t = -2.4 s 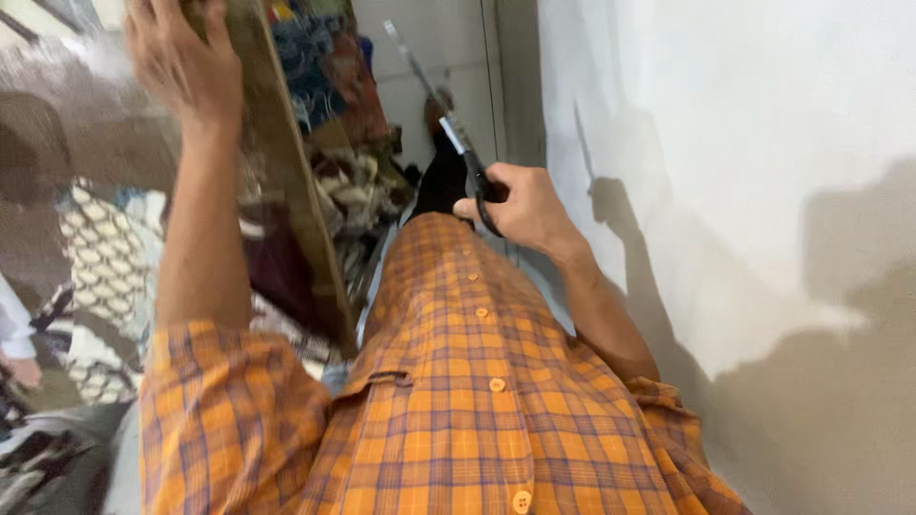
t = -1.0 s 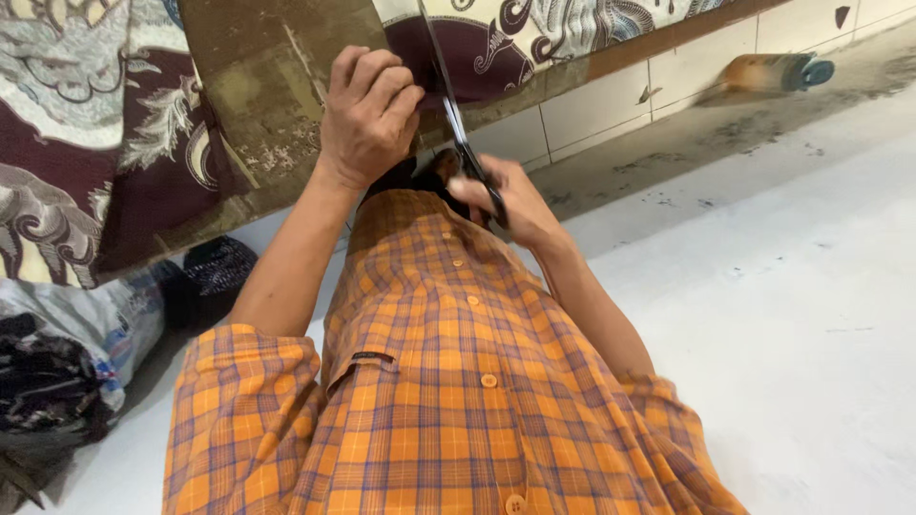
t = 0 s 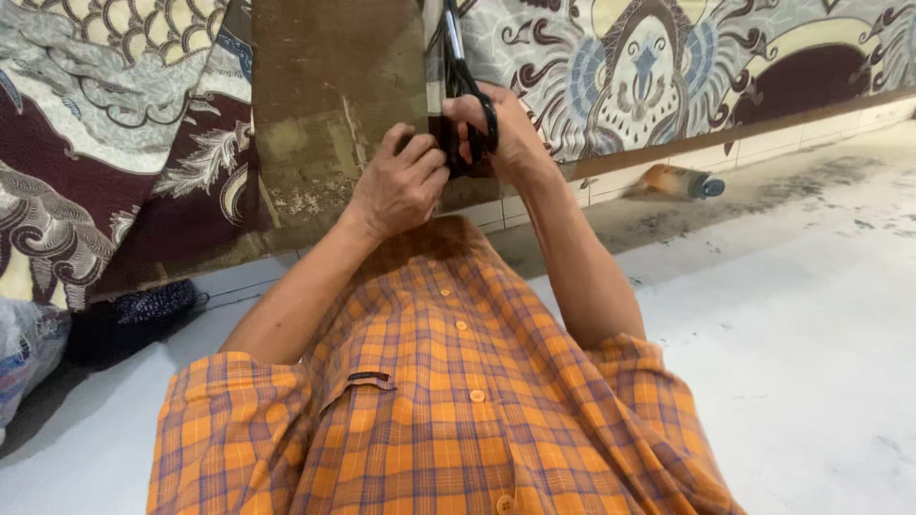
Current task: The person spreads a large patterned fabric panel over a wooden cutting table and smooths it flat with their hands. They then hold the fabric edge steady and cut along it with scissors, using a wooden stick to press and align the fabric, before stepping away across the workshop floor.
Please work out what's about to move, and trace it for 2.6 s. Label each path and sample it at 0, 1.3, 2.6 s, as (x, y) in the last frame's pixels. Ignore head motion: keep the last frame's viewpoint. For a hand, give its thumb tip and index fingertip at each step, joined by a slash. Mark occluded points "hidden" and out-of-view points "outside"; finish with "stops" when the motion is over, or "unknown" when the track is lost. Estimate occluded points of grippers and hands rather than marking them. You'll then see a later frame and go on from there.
black-handled scissors: (457, 60) (514, 66) (333, 86)
large patterned batik fabric panel: (673, 74) (708, 58) (708, 58)
narrow batik fabric strip: (434, 86) (345, 172) hidden
left hand: (441, 181)/(439, 172) (353, 350)/(356, 344) (346, 96)/(330, 67)
right hand: (454, 109)/(462, 121) (523, 114)/(529, 125) (382, 182)/(381, 145)

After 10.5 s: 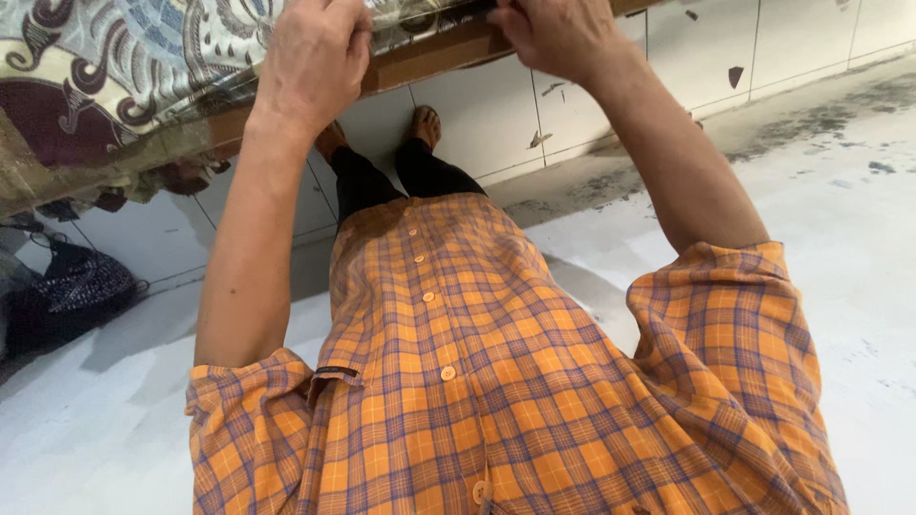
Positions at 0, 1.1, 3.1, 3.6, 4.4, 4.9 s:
large patterned batik fabric panel: (186, 50) (210, 52) (218, 56) (237, 35) outside outside
left hand: (354, 30)/(353, 35) (356, 24)/(360, 29) (373, 29)/(375, 37) (386, 36)/(382, 36) (393, 96)/(390, 88) (224, 321)/(239, 309)

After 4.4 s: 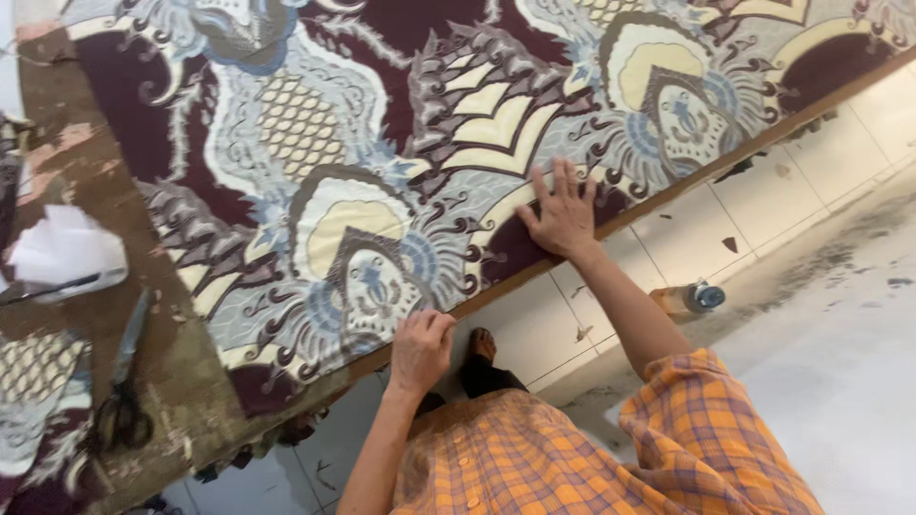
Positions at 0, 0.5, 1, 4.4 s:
large patterned batik fabric panel: (458, 143) (437, 188) (437, 188) hidden
left hand: (450, 329)/(447, 325) outside outside outside
right hand: (520, 206)/(538, 165) (402, 320)/(405, 295) outside (80, 293)/(86, 284)

